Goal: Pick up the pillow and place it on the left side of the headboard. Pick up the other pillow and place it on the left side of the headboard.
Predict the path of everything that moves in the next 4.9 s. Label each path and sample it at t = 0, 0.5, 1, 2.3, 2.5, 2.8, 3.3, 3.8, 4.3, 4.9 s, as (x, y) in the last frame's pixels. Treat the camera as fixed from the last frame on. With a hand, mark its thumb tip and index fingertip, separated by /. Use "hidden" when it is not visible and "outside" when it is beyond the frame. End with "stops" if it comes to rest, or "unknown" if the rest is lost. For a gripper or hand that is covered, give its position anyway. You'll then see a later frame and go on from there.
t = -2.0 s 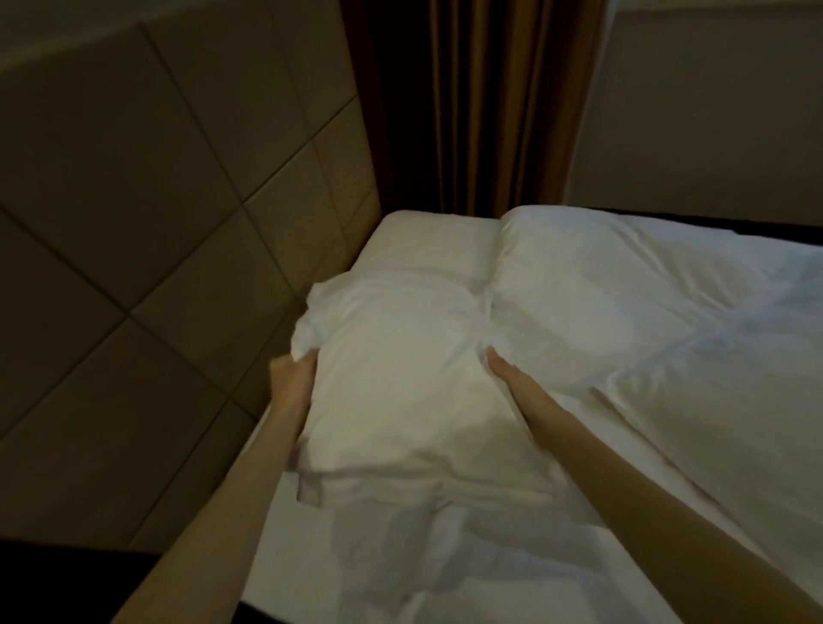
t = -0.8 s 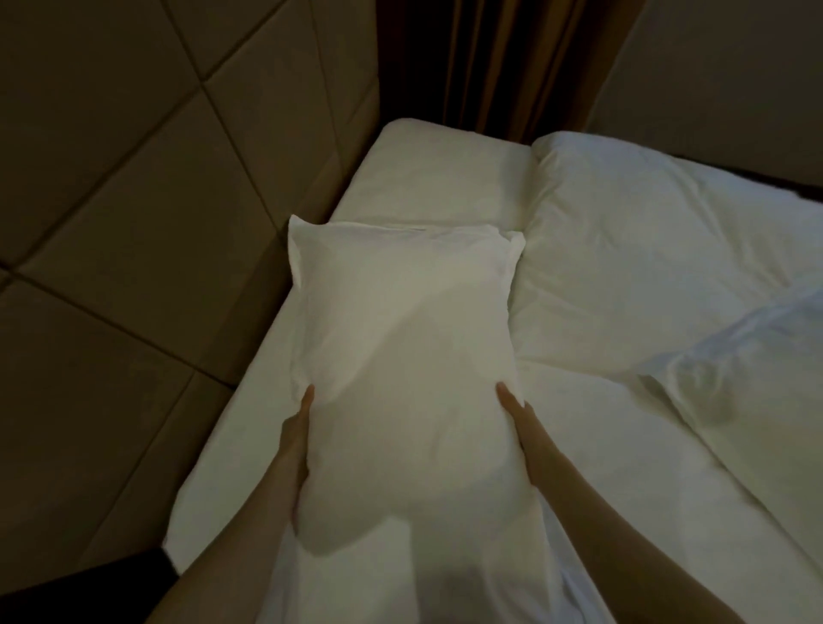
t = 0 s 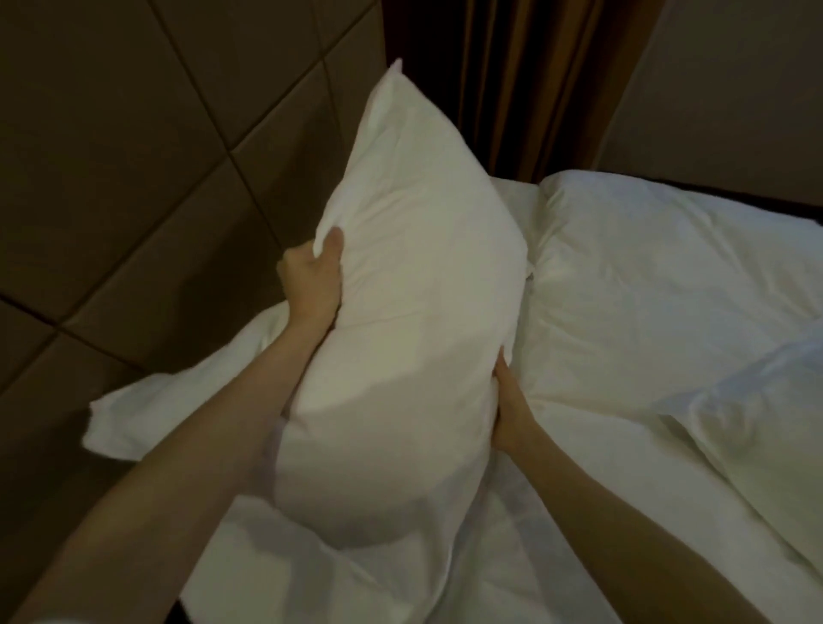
plump white pillow: (396, 337) (378, 303) (379, 303) (392, 201) (391, 199) (379, 197) (375, 201) (373, 197) (383, 182) (383, 182)
left hand: (336, 230)/(336, 265) (324, 258)/(312, 256) (342, 280)/(311, 288) (338, 144)/(325, 136) (341, 159)/(326, 172) (302, 176)/(290, 187) (389, 173)/(390, 151) (307, 202)/(297, 191) (337, 192)/(350, 200) (455, 262)/(470, 264)
right hand: (492, 343)/(463, 353) (399, 311)/(426, 302) (394, 313)/(435, 316) (424, 187)/(439, 204) (425, 183)/(442, 199) (416, 191)/(436, 190) (406, 236)/(418, 229) (422, 238)/(418, 240) (472, 213)/(465, 216) (639, 316)/(614, 313)

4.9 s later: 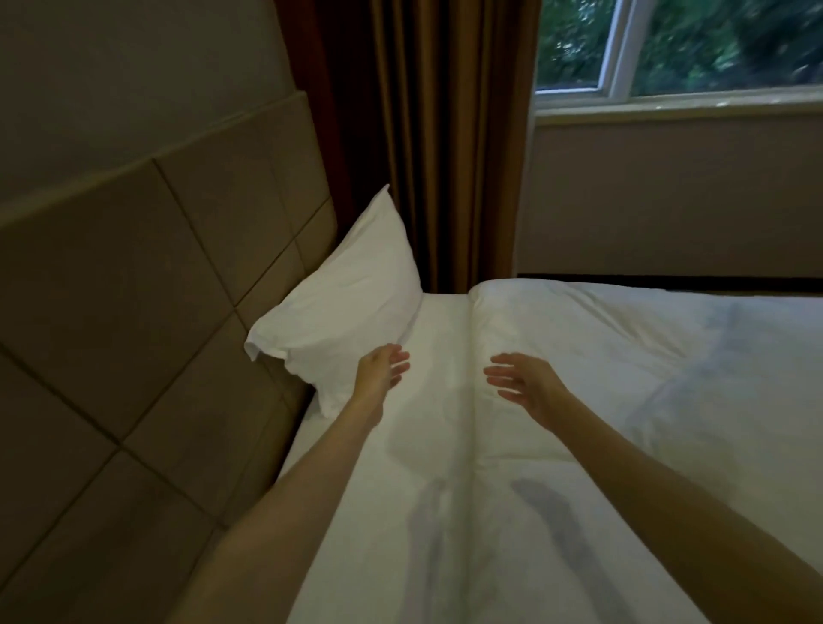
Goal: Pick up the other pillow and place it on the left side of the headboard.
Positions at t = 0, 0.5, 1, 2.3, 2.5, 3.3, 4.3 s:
white pillow with pillowcase flap: (746, 418) (746, 418) (746, 418) (738, 478) (738, 465) (619, 350) (484, 494)
left hand: (391, 350)/(403, 351) (561, 420)/(567, 421) (674, 434)/(680, 438) (728, 453)/(662, 425) (761, 431)/(705, 408) (739, 311)/(698, 272) (437, 500)/(392, 509)
right hand: (502, 363)/(490, 364) (696, 454)/(682, 461) outside outside outside outside (582, 489)/(598, 480)

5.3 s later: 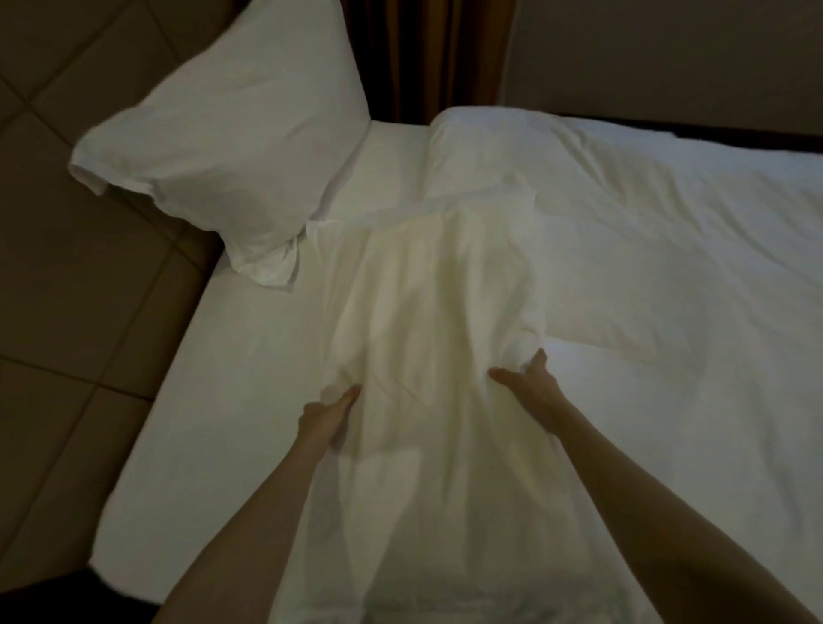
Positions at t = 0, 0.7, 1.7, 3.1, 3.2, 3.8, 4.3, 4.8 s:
white pillow with pillowcase flap: (431, 392) (407, 365) (77, 401) outside (8, 430) (58, 406) (147, 328) (181, 337)
left hand: (357, 387)/(323, 414) (329, 262)/(313, 246) outside outside outside (54, 268)/(54, 229) (147, 199)/(149, 170) (166, 189)/(156, 175)
right hand: (491, 371)/(533, 352) (492, 321)/(509, 306) (234, 371)/(244, 367) (172, 346)/(163, 349) (179, 344)/(170, 346) (234, 313)/(232, 315) (262, 260)/(273, 250) (249, 272)/(281, 247)

